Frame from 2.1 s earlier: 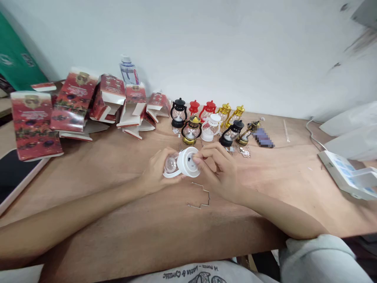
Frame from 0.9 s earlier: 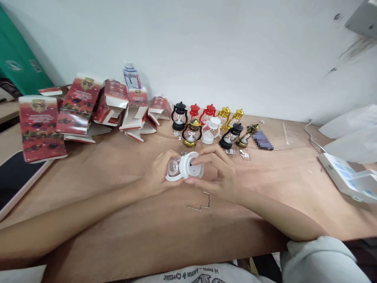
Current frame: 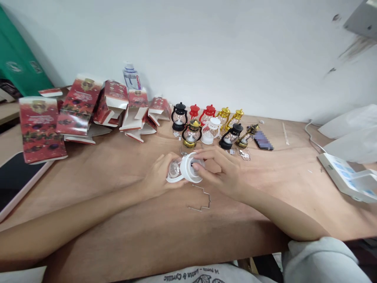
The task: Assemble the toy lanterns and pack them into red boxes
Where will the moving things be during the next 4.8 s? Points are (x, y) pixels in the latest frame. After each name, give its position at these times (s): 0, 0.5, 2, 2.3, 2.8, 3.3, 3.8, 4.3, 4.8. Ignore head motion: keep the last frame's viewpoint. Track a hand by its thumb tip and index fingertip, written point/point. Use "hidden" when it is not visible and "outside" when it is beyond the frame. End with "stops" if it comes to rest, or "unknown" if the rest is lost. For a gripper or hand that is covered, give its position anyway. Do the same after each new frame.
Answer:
white toy lantern: (183, 169) (178, 150) (187, 178) (180, 186) (183, 187) (185, 189) (188, 192) stops
bent wire lantern handle: (201, 199) (196, 199) (210, 160) (207, 156) (206, 162) (198, 161) (204, 163) (205, 170) (202, 167)
left hand: (186, 176)/(181, 163) (178, 162)/(171, 149) (196, 193)/(190, 173) (189, 184)/(191, 178) (196, 182)/(193, 174) (197, 187)/(194, 178) (199, 198)/(194, 187) stops
right hand: (194, 167)/(194, 162) (201, 203)/(200, 204) (211, 147)/(215, 154) (214, 149)/(214, 150) (202, 161)/(209, 156) (200, 160)/(195, 158) (204, 159)/(207, 163) (197, 165)/(204, 166) (192, 164)/(198, 166)

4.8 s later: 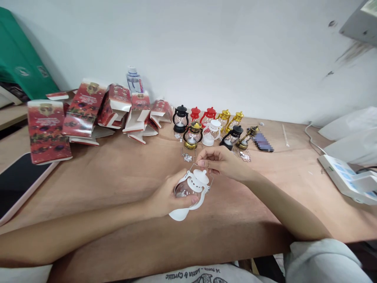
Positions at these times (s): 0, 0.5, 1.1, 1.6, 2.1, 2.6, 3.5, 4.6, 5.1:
white toy lantern: (189, 193) (189, 194) (190, 195) (192, 196) (194, 201) (196, 202) (195, 199) (193, 197) (189, 180)
bent wire lantern handle: (203, 167) (203, 168) (205, 170) (208, 172) (209, 179) (211, 181) (210, 176) (196, 219) (198, 183)
left hand: (201, 199)/(195, 187) (200, 199)/(195, 188) (200, 201)/(193, 191) (201, 204)/(188, 196) (203, 214)/(189, 201) (206, 214)/(191, 202) (204, 218)/(193, 199) (199, 217)/(196, 193) (197, 193)/(190, 174)
right hand: (193, 165)/(199, 167) (195, 164)/(199, 166) (198, 167)/(204, 169) (202, 172)/(206, 172) (205, 178)/(209, 181) (208, 180)/(212, 183) (204, 168)/(207, 166) (223, 272)/(201, 254) (206, 186)/(200, 188)

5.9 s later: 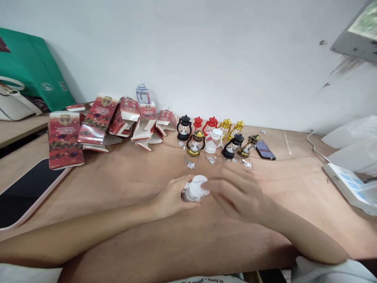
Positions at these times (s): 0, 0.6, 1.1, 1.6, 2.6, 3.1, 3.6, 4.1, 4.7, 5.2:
white toy lantern: (194, 189) (195, 190) (197, 190) (197, 191) (171, 164) (165, 157) stops
bent wire lantern handle: (197, 190) (199, 173) (203, 172) (211, 180) hidden hidden hidden hidden hidden hidden
red printed cardboard box: (167, 119) (167, 119) (167, 119) (166, 120) (226, 138) (207, 168) (208, 167) (209, 164) (206, 155) (206, 159)
left hand: (199, 202)/(199, 190) (198, 204)/(199, 180) (199, 209)/(203, 185) (195, 209)/(200, 188) (177, 173)/(168, 158) (186, 186)/(165, 146) unknown
right hand: (211, 187)/(206, 193) (204, 163)/(203, 163) (173, 123)/(171, 121) (159, 129)/(160, 123) (239, 126)/(232, 124) (218, 168)/(214, 172) (205, 182)/(203, 189) (227, 166)/(234, 143) (222, 166)/(220, 144) (225, 173)/(228, 159)

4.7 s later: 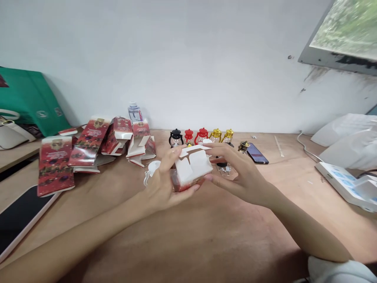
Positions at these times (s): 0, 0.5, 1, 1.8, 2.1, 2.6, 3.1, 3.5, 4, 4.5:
red printed cardboard box: (191, 169) (191, 173) (196, 172) (209, 204) (209, 221) (202, 181) (203, 181) (203, 186) stops
left hand: (197, 186)/(181, 146) (193, 189)/(190, 174) (197, 191)/(195, 160) (193, 254)/(213, 184) (207, 244)/(211, 174) (205, 202)/(206, 160) (204, 203)/(210, 178) (204, 207)/(208, 170) (205, 204)/(208, 169) (204, 205)/(193, 172)
right hand: (208, 178)/(203, 157) (210, 185)/(209, 172) (226, 169)/(226, 181) (234, 181)/(240, 195) (235, 165)/(225, 179) (230, 174)/(223, 164) (221, 202)/(213, 182) (221, 197)/(212, 184) (213, 201)/(208, 183) (217, 177)/(228, 175)

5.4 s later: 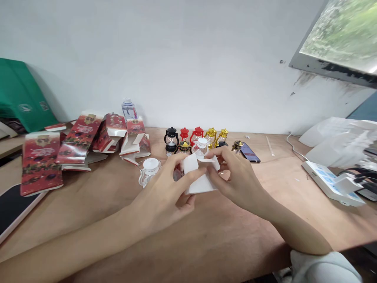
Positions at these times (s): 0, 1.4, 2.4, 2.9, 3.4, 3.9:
left hand: (188, 190)/(205, 171) (197, 205)/(200, 167) (202, 207)/(192, 161) (201, 202)/(189, 168) (202, 202)/(189, 170) (201, 198)/(190, 170)
right hand: (210, 168)/(207, 162) (203, 176)/(210, 171) (200, 186)/(199, 172) (203, 177)/(193, 178) (202, 177)/(207, 183) (203, 180)/(204, 179)

